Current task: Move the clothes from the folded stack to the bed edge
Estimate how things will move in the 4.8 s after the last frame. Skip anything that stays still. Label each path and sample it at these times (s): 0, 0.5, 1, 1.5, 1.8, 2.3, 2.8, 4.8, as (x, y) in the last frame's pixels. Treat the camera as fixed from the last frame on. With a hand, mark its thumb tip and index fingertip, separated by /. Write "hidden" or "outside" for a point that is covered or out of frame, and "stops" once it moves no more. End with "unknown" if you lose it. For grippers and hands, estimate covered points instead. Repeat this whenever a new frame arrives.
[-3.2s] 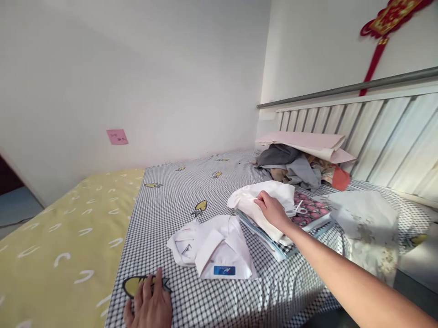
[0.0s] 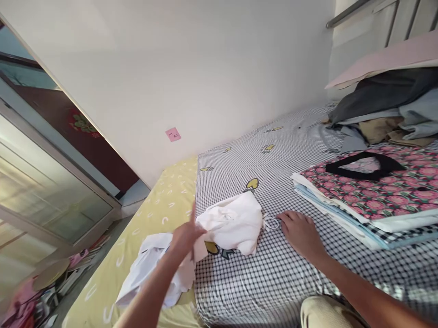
white garment with drawstrings: (231, 223) (193, 232) (171, 237) (157, 240) stops

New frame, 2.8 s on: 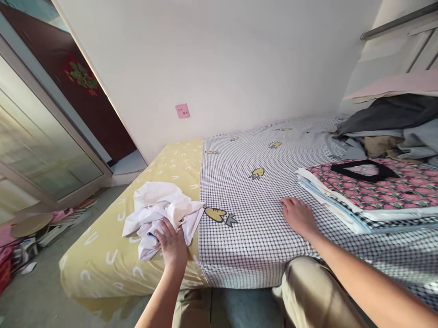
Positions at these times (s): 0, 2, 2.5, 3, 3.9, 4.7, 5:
pink floral top with black collar: (376, 184) (376, 184) (413, 170) (347, 171) (181, 173) stops
plain white top: hidden hidden hidden hidden (374, 178) (373, 178) (345, 164)
right hand: (285, 206)/(280, 202) (285, 207)/(275, 201) (324, 176)/(314, 171) unknown

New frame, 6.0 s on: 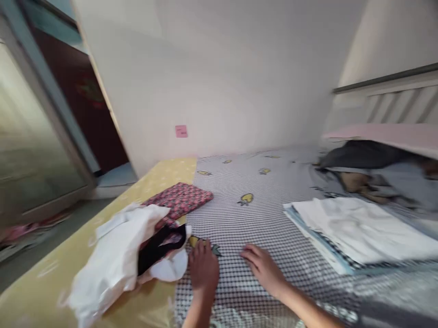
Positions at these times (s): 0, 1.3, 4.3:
plain white top: (116, 255) (138, 211) (112, 246)
white blouse: (363, 228) (363, 228) (165, 215)
left hand: (208, 254)/(208, 241) (143, 200)/(139, 192) (220, 251)/(216, 237)
right hand: (249, 261)/(238, 258) (255, 252)/(248, 254) (195, 211)/(194, 194)

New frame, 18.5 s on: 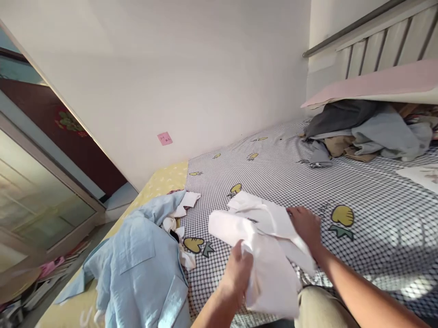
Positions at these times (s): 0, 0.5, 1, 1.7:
white shirt with dark neck label: (264, 246) (194, 240) (150, 236) (132, 234)

